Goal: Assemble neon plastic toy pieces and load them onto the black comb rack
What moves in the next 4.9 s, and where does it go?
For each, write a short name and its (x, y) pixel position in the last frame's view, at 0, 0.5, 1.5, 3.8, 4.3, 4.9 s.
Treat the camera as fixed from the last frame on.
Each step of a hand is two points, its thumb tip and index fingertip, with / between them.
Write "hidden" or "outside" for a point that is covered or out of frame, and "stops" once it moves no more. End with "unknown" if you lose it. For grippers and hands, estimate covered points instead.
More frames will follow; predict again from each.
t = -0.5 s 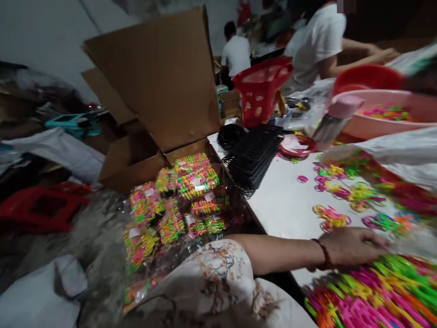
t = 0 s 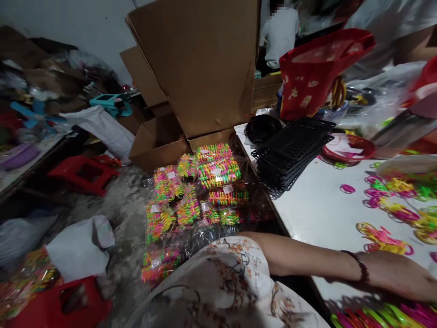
rack loaded with neon toys: (389, 319) outside outside outside outside outside

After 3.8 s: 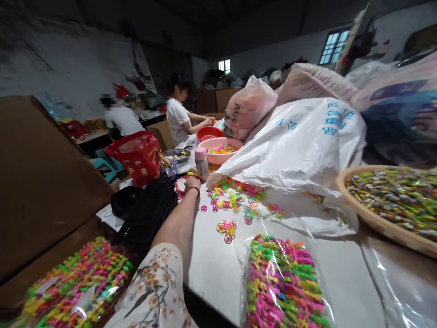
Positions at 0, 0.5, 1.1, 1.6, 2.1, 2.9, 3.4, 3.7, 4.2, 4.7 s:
rack loaded with neon toys: (283, 284) (283, 284) (272, 294) (273, 256) (277, 254) (274, 271) (283, 255) (276, 255) (274, 248) (267, 244)
single clear plastic bag: (283, 276) (283, 276) (273, 290) (273, 257) (276, 259) (274, 280) (280, 271) (274, 269) (266, 272) (259, 272)
small white paper label: hidden hidden (245, 235) (285, 310) (277, 284) (274, 284) (283, 271) (276, 267) (275, 259) (269, 258)

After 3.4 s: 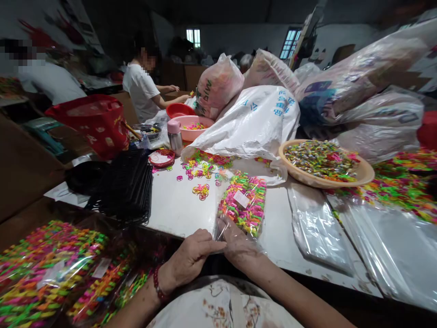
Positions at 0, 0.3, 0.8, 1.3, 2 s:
rack loaded with neon toys: (243, 204) (239, 205) (237, 202) (232, 201) (232, 204)
single clear plastic bag: (240, 214) (237, 214) (231, 219) (227, 220) (227, 222)
small white paper label: (242, 199) (237, 197) (237, 198) (233, 197) (233, 200)
left hand: (211, 248)/(231, 246) (208, 264)/(220, 258) (222, 196)/(215, 203) (215, 184)/(209, 191) (211, 187)/(209, 190)
right hand: (225, 232)/(214, 222) (220, 253)/(208, 246) (257, 255)/(266, 229) (268, 262)/(256, 250) (278, 265)/(268, 256)

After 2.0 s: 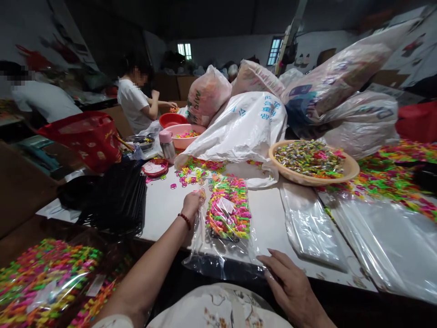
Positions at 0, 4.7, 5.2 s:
rack loaded with neon toys: (229, 209) outside outside
single clear plastic bag: (225, 228) outside outside
small white paper label: (226, 205) outside outside
left hand: (203, 193)/(202, 196) (63, 188)/(59, 191) outside

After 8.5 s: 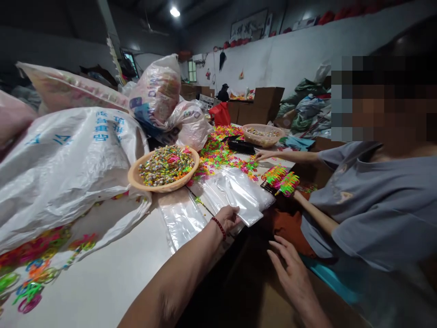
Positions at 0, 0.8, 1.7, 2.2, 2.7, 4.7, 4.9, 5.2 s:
narrow stack of clear bags: (238, 199) outside outside (104, 293) stops
wide stack of clear bags: (183, 220) (183, 220) (183, 220) (183, 220) (186, 227) (178, 302) (173, 305) (172, 302)
left hand: (243, 207)/(241, 204) (140, 306)/(148, 284) (82, 320)/(95, 319) (142, 249)/(140, 250) unknown
right hand: (273, 252)/(269, 243) (138, 288)/(138, 300) (187, 219)/(189, 217) (191, 234)/(191, 227) (194, 231)/(199, 218) unknown

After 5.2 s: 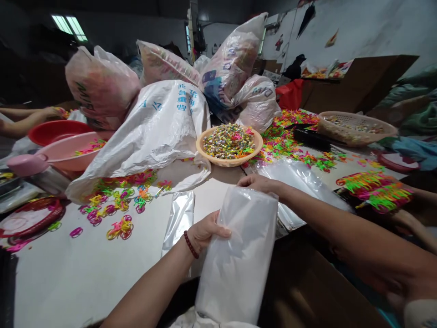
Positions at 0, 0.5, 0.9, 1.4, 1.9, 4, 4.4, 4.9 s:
wide stack of clear bags: (238, 255) (241, 252) (224, 248) (233, 230) (237, 207) (185, 221) (185, 221) hidden
pink and yellow toy bicycle pieces: (120, 229) (120, 229) (120, 229) (120, 229) (120, 229) (120, 229) (142, 218) (155, 221)
left hand: (228, 235)/(239, 218) (237, 237)/(243, 229) (227, 224)/(231, 217) (229, 202)/(230, 197) (232, 199)/(229, 193) (153, 234)/(156, 228) (138, 231)/(144, 217) outside
right hand: (241, 198)/(241, 196) (218, 180)/(232, 183) (236, 184)/(243, 186) (248, 201)/(249, 194) (247, 215)/(251, 197) unknown

